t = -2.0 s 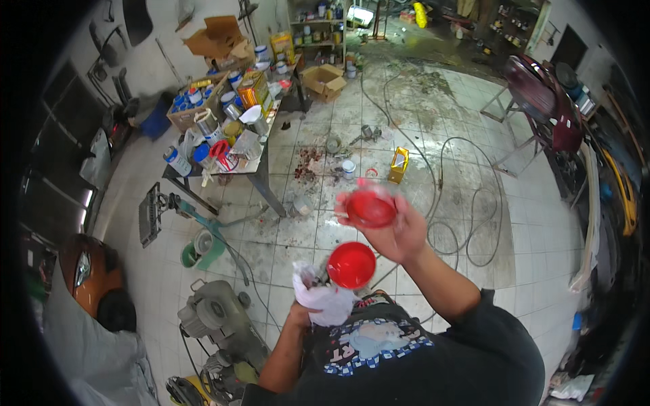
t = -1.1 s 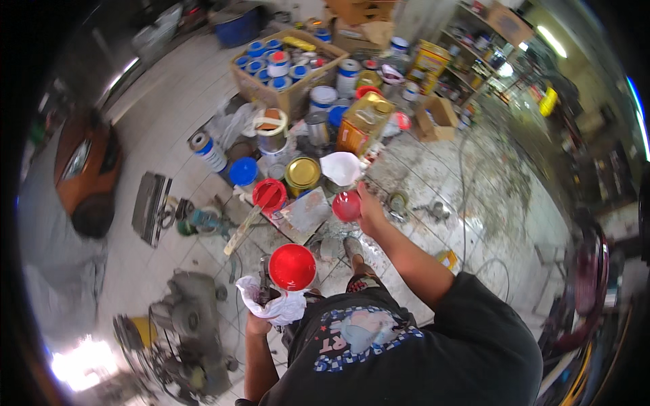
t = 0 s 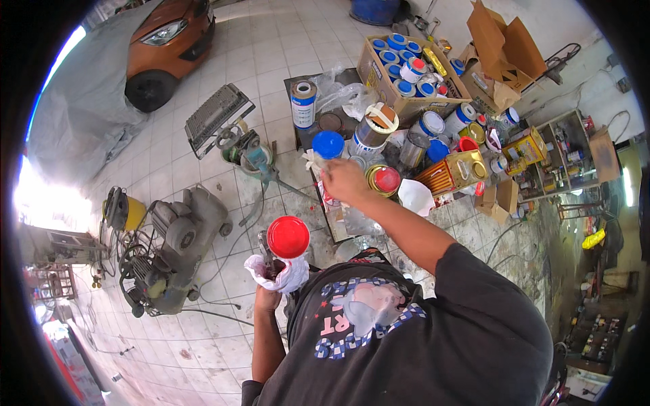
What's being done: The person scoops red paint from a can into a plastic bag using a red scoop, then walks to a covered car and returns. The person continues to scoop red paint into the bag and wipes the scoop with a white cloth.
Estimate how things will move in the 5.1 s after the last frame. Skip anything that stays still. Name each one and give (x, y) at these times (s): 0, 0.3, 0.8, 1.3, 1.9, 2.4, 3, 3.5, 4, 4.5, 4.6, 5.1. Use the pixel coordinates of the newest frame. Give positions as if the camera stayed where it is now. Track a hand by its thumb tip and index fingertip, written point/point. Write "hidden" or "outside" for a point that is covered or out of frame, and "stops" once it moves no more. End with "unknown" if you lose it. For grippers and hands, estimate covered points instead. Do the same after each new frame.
spray gun with metal paint cup: (284, 241) (288, 221) (309, 193) (324, 186) (322, 184) (320, 184) (309, 183) (294, 170) (299, 164) (299, 165) (314, 165) (349, 176)
white cloth: (280, 274) (277, 257) (290, 224) (300, 214) (299, 213) (299, 213) (288, 213) (279, 203) (278, 199) (286, 208) (297, 207) (326, 216)
flat paint stirring stick: (323, 173) (354, 176) (399, 181) (380, 175) (394, 175) (397, 172) (378, 181) (359, 181) (361, 185) stops
left hand: (281, 275)/(281, 261) (279, 263)/(277, 248) (287, 234)/(282, 215) (298, 225)/(293, 206) (299, 224)/(293, 207) (298, 225)/(292, 207) (289, 223)/(282, 204) (279, 216)/(283, 197) (279, 210)/(285, 189) (287, 220)/(293, 198) (295, 222)/(301, 197) (321, 231)/(330, 205)
right hand: (323, 177)/(327, 173) (345, 180)/(357, 182) (400, 178)/(402, 184) (367, 178)/(371, 175) (404, 170)/(400, 176) (407, 169)/(405, 176) (376, 177)/(379, 183) (357, 176)/(354, 186) (357, 193)/(355, 192) (332, 218)/(328, 218) (327, 226)/(323, 224) (328, 254)/(331, 233)

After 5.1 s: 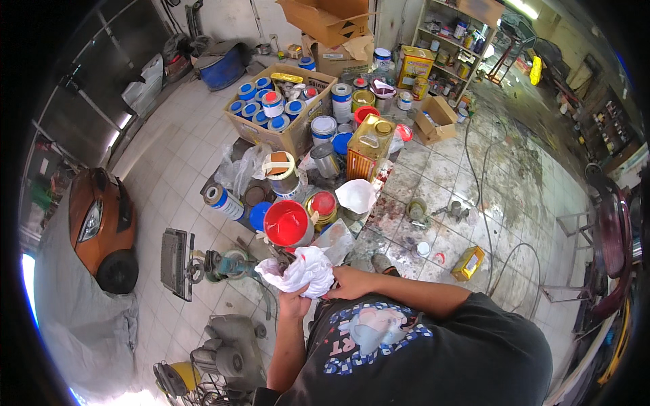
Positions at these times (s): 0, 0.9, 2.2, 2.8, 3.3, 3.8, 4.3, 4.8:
spray gun with metal paint cup: (289, 230) (273, 256) (288, 220) (349, 194) (415, 156) (409, 112) (387, 114) (385, 112)
white cloth: (301, 272) (276, 294) (299, 264) (355, 241) (387, 215) (377, 228) (372, 234) (364, 181)
left hand: (306, 285)/(297, 261) (283, 304)/(270, 288) (309, 278)/(302, 257) (356, 260)/(352, 239) (392, 234)/(387, 215) (389, 245)/(378, 233) (387, 248)/(374, 240) (377, 191)/(354, 189)
right hand: (324, 297)/(315, 280) (342, 292)/(337, 284) (326, 293)/(314, 265) (358, 277)/(348, 259) (414, 214)/(415, 195) (420, 149)/(420, 140) (405, 142)/(404, 134) (406, 137)/(404, 130)

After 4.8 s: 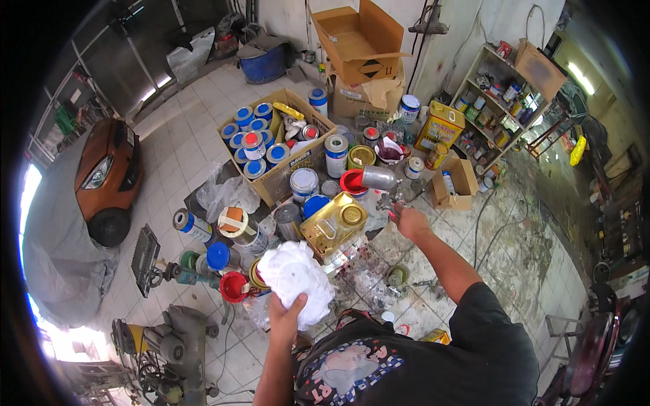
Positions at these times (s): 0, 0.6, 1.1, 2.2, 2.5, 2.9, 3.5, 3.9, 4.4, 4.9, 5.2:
spray gun with metal paint cup: (380, 182) (376, 177) (364, 170) (408, 207) (370, 277) (235, 322) (203, 356) (193, 339) (187, 334) (217, 371) (222, 379)
white cloth: (297, 278) (319, 226) (318, 225) (322, 233) stops
left hand: (305, 295)/(291, 277) (341, 256)/(327, 230) (335, 255)/(327, 229) (381, 303)/(378, 285) (354, 340)/(343, 317) (253, 357)/(259, 348) (217, 374)/(220, 370) (210, 356)/(213, 352) (204, 352)/(207, 351) (237, 385)/(235, 385) (242, 390)/(244, 390)
right hand: (392, 218)/(395, 208) (399, 205)/(400, 204) (396, 187)/(395, 186) (393, 266)/(402, 247) (346, 328)/(350, 306) (275, 371)/(260, 352) (277, 348)/(275, 342) (308, 302)/(303, 295) (326, 151)/(323, 145) (316, 147)/(311, 144) (316, 147)/(314, 144)

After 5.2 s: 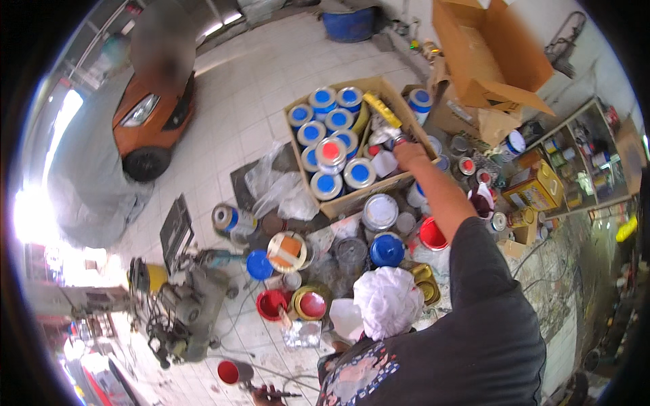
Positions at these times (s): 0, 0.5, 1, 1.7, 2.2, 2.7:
spray gun with metal paint cup: (238, 375) (210, 301) (247, 169) (265, 173) (280, 176) (279, 172)
left hand: (254, 388)/(255, 386) (213, 327)/(217, 319) (245, 194)/(250, 194) (297, 199)/(298, 205) (272, 205)/(270, 193) (220, 318)/(222, 304)
right hand: (402, 161)/(400, 156) (410, 164)/(409, 155) (526, 252)/(526, 245) (513, 305)/(517, 299) (473, 384)/(481, 377) outside

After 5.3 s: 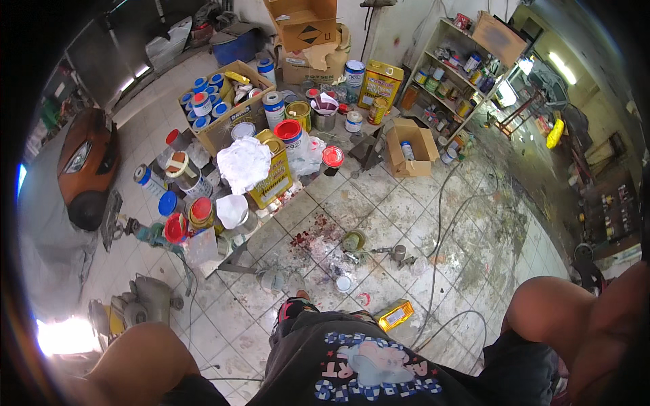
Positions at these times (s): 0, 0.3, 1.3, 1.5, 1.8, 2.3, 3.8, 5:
flat paint stirring stick: (188, 227) (188, 227) (176, 224) (165, 216) (138, 192) (204, 92) (283, 96) (300, 107)
plastic cup of red paint: (177, 227) (177, 227) (171, 229) (160, 226) (135, 208) (190, 103) (265, 107) (258, 112)
right hand: (625, 272)/(638, 248) (507, 174)/(516, 128) (271, 233)/(265, 226) (285, 207)/(280, 201) (297, 166)/(293, 161) (239, 117)/(240, 95) (280, 96)/(282, 101) (307, 100)/(310, 106)

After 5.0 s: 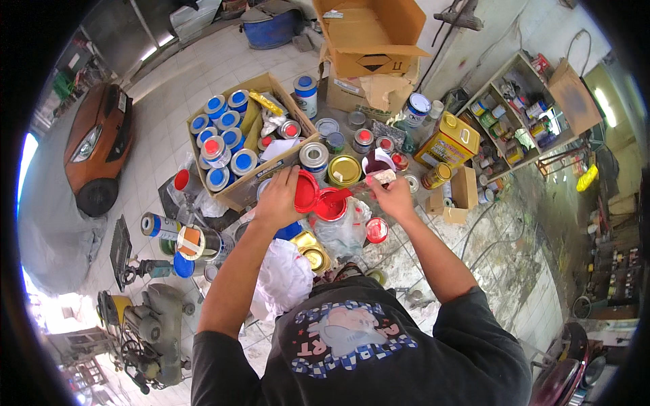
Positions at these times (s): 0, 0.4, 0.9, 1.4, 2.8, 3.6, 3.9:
flat paint stirring stick: (357, 187) (350, 189) (339, 187) (334, 196) (351, 180) (373, 181) (371, 184)
plastic cup of red paint: (302, 191) (294, 188) (284, 192) (280, 195) (312, 196) (299, 194) (298, 194)
left hand: (305, 209)/(296, 166) (300, 206)/(285, 163) (291, 211)/(269, 168) (286, 213)/(268, 169) (312, 213)/(308, 171) (305, 211)/(289, 170) (305, 210)/(287, 170)
right hand: (369, 180)/(370, 184) (351, 187)/(354, 186) (335, 189)/(340, 187) (335, 196)/(341, 196) (357, 179)/(353, 177) (397, 169)/(392, 175) (386, 173)/(383, 179)

